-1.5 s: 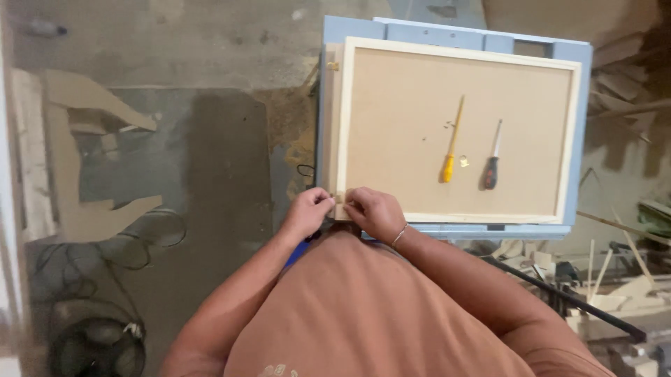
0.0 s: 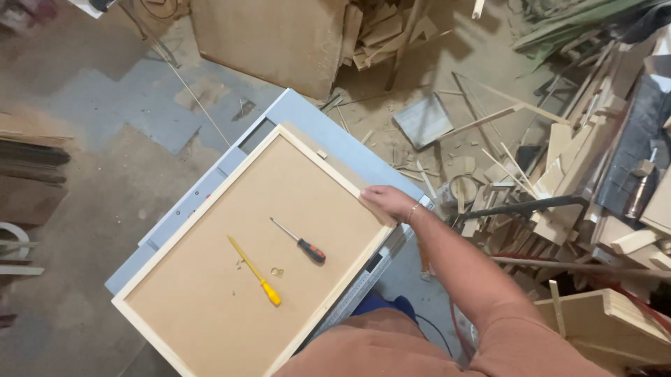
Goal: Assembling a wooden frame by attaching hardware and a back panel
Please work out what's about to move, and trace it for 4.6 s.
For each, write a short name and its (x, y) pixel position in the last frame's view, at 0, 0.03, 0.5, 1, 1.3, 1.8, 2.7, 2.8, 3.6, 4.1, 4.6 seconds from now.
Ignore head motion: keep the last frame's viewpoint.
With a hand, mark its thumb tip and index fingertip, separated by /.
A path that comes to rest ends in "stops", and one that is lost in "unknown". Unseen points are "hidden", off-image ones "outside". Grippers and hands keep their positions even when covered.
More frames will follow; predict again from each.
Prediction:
small wooden spacer block: (322, 154) (322, 154) (322, 149) (282, 231) (250, 296) outside outside stops
right hand: (357, 193)/(358, 197) (356, 190)/(355, 194) (321, 154)/(318, 148) (288, 258)/(276, 249) outside outside outside stops

